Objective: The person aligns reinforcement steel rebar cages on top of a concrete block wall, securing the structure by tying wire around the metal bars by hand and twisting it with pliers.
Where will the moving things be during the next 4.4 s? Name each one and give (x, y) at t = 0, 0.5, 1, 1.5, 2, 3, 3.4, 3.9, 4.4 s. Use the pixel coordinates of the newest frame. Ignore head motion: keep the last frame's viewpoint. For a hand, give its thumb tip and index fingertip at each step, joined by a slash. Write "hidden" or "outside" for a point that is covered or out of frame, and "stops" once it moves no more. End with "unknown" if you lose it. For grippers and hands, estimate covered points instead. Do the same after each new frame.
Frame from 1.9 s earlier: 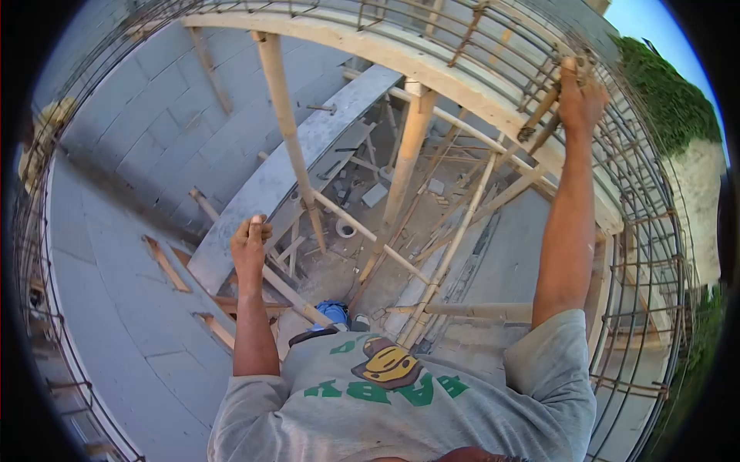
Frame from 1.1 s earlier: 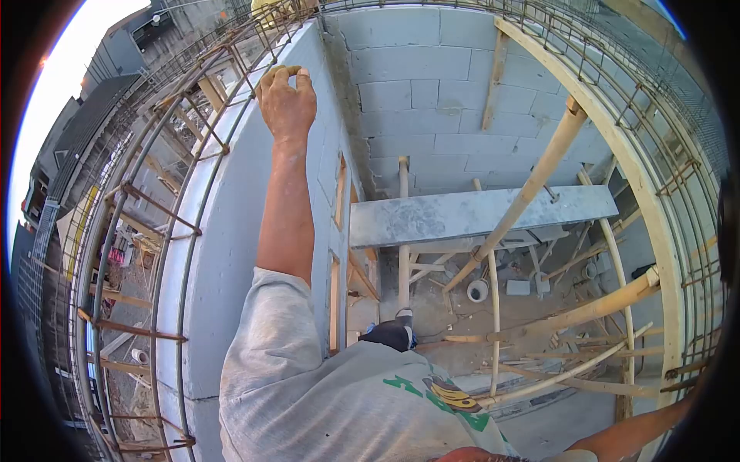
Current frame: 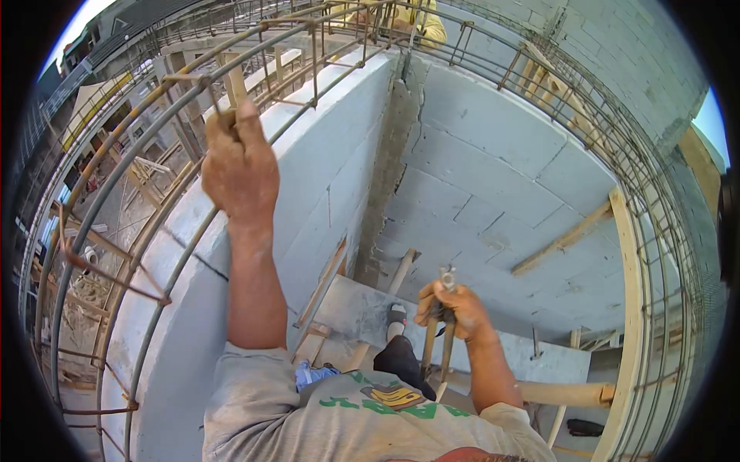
rusty metal pliers: (442, 323) (479, 212) (466, 117) (438, 81) (423, 74) (422, 69) (420, 69) (426, 66) (415, 67)
thin tie wire: hidden (228, 213) hidden hidden hidden (412, 100) (434, 106) (459, 101) (485, 97)
left hand: (248, 101)/(241, 122) (218, 132)/(198, 140) (412, 88)/(402, 91) (410, 60)/(405, 59) (412, 40)/(408, 46) (405, 48)/(418, 66) (412, 50)/(421, 57) (409, 46)/(425, 56) (405, 46)/(419, 52)
right hand: (439, 284)/(423, 295) (478, 220)/(461, 234) (467, 122)/(461, 128) (432, 79)/(432, 88) (419, 67)/(415, 78) (421, 53)/(413, 72) (419, 69)/(425, 84) (435, 71)/(439, 81) (435, 78)/(426, 99)

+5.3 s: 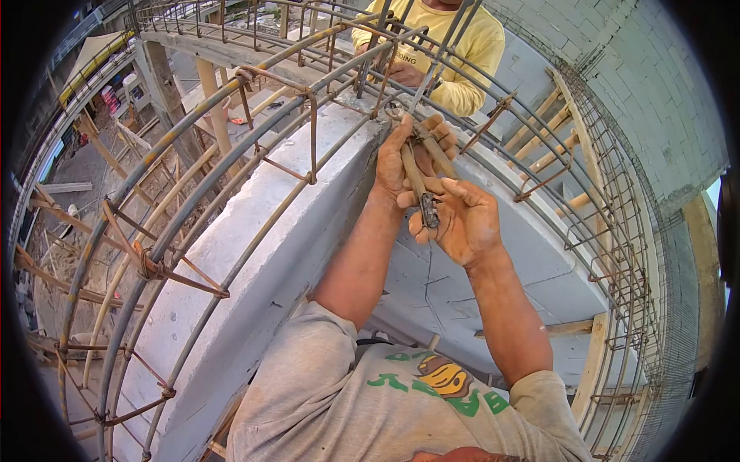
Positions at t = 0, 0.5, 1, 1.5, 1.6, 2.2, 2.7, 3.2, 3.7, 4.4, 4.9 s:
rusty metal pliers: (421, 164) (416, 163) (429, 162) (426, 160) (424, 159) (420, 159) (405, 165) (404, 164) (409, 165) (404, 167) (412, 156)
thin tie wire: (430, 263) (425, 279) (420, 294) (438, 298) (443, 293) (471, 259) (433, 302) (478, 269) (451, 268) (418, 260) (459, 259)
left hand: (403, 116)/(434, 122) (421, 127)/(428, 141) (399, 123)/(436, 135) (415, 126)/(428, 146) (416, 120)/(431, 140) (415, 121)/(429, 132) (407, 133)/(420, 147) (384, 110)/(420, 127) (402, 117)/(417, 110) (411, 131)/(416, 142) (396, 109)/(421, 130)
right hand: (446, 175)/(412, 180) (419, 214)/(446, 182) (444, 204)/(450, 192) (442, 202)/(429, 187) (448, 195)/(425, 183) (424, 214)/(466, 180) (390, 230)/(435, 181) (419, 176)/(396, 181) (436, 161)/(397, 182) (390, 206)/(416, 189) (408, 199)/(419, 197)

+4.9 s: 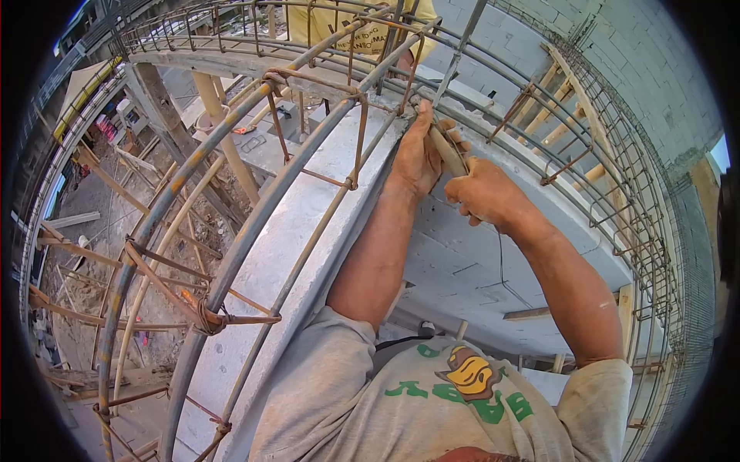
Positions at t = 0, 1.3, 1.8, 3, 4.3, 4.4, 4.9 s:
rusty metal pliers: (446, 150) (439, 159) (434, 163) (493, 238) (689, 272) (681, 290) (678, 384)
thin tie wire: (501, 248) (436, 256) hidden (468, 243) (500, 253) (514, 271) (571, 268)
left hand: (425, 103)/(450, 122) (431, 121)/(450, 119) (447, 131)/(449, 149) (472, 260)/(464, 263) (499, 225)/(491, 239) (516, 229)/(508, 240) (581, 249)/(572, 253)
right hand: (449, 195)/(457, 191) (437, 187)/(431, 196) (433, 188)/(422, 198) (527, 273)/(511, 255) (702, 265)/(695, 251) (696, 280)/(687, 272) unknown

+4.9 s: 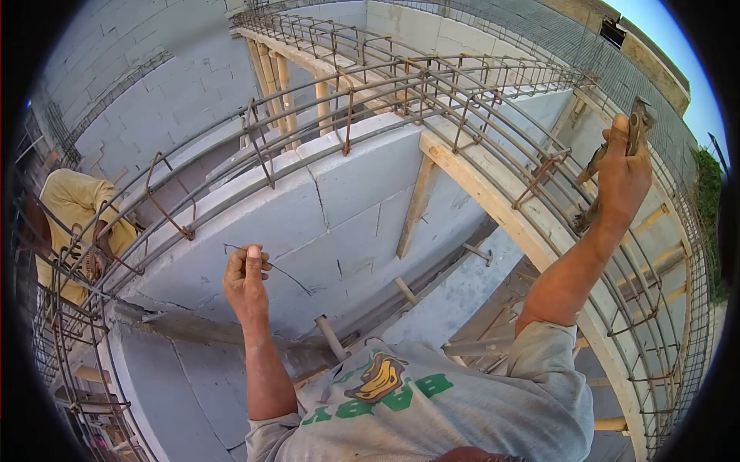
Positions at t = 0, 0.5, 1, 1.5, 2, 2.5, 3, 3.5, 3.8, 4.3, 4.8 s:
rusty metal pliers: (613, 156) (556, 190) (550, 187) stops
thin tie wire: (273, 266) (306, 238) (241, 260) (328, 185) hidden hidden hidden hidden hidden hidden hidden
left hand: (253, 247)/(261, 252) (297, 217)/(301, 225) (225, 245)/(239, 248) (169, 238)/(166, 233) (161, 210)/(161, 205) (167, 213)/(164, 217) (166, 211)/(161, 216) (165, 213)/(160, 217) (164, 210)/(161, 215) (162, 217)/(163, 220) (171, 223)/(165, 216)
right hand: (618, 112)/(614, 127) (554, 147)/(579, 141) (285, 238)/(291, 210) (320, 192)/(322, 193) (373, 111)/(373, 96) (379, 95)/(384, 89) (382, 91)/(387, 92) (381, 99)/(384, 89) (376, 101)/(385, 92) (368, 110)/(381, 99) (368, 109)/(380, 99)

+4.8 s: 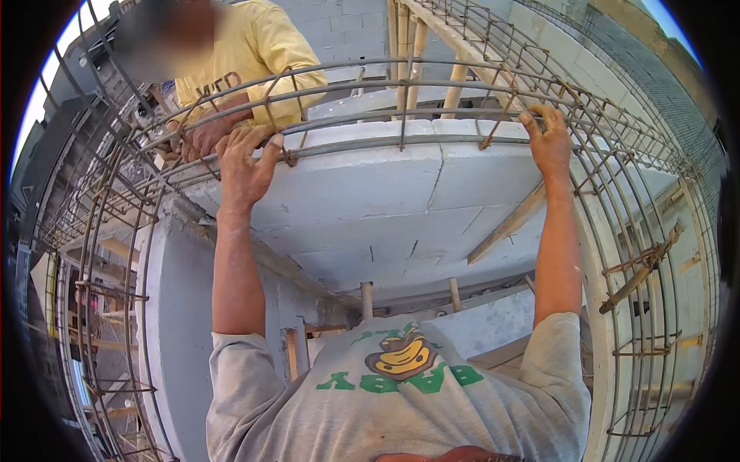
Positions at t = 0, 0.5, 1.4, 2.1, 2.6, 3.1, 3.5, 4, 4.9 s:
thin tie wire: hidden (412, 270) (395, 301) (356, 202) (340, 191) (358, 171) (357, 213) (329, 204) (361, 243)
left hand: (278, 140)/(273, 130) (280, 139)/(269, 131) (279, 118)/(270, 116) (273, 126)/(267, 115) (279, 131)/(271, 118) (282, 138)/(276, 128) (282, 139)/(274, 130) (279, 137)/(274, 128) (284, 136)/(284, 129)
right hand: (521, 115)/(533, 109) (420, 286)/(426, 270) (402, 307)/(399, 309) (360, 210)/(351, 196) (336, 189)/(327, 176) (359, 175)/(349, 162) (340, 170)/(330, 157) (309, 148)/(299, 139) (307, 157)/(299, 150)

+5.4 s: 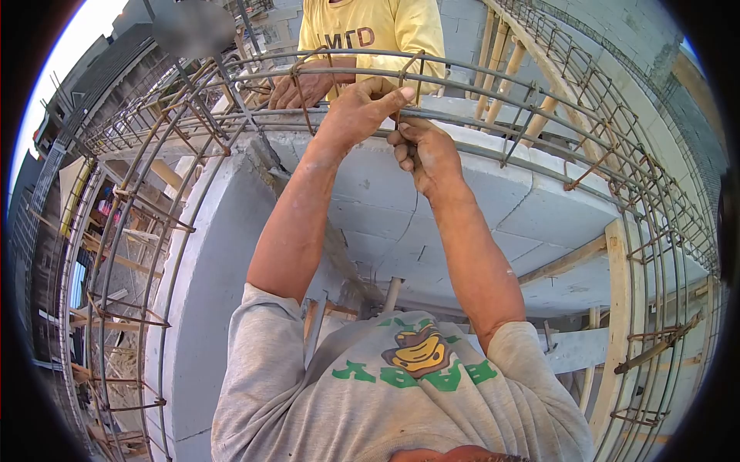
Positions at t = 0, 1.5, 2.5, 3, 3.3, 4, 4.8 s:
thin tie wire: (416, 191) (442, 221) (465, 167) (458, 168) hidden hidden hidden
left hand: (413, 91)/(401, 104) (386, 120)/(374, 118) (383, 112)/(381, 101) (387, 109)/(381, 106) (389, 108)/(393, 100) (390, 92)/(390, 95) (385, 99)/(386, 105)
right hand: (406, 127)/(391, 120) (401, 114)/(402, 125) (398, 123)/(405, 120) (402, 124)/(405, 120) (397, 106)/(408, 114) (395, 107)/(409, 117) (390, 109)/(403, 120)

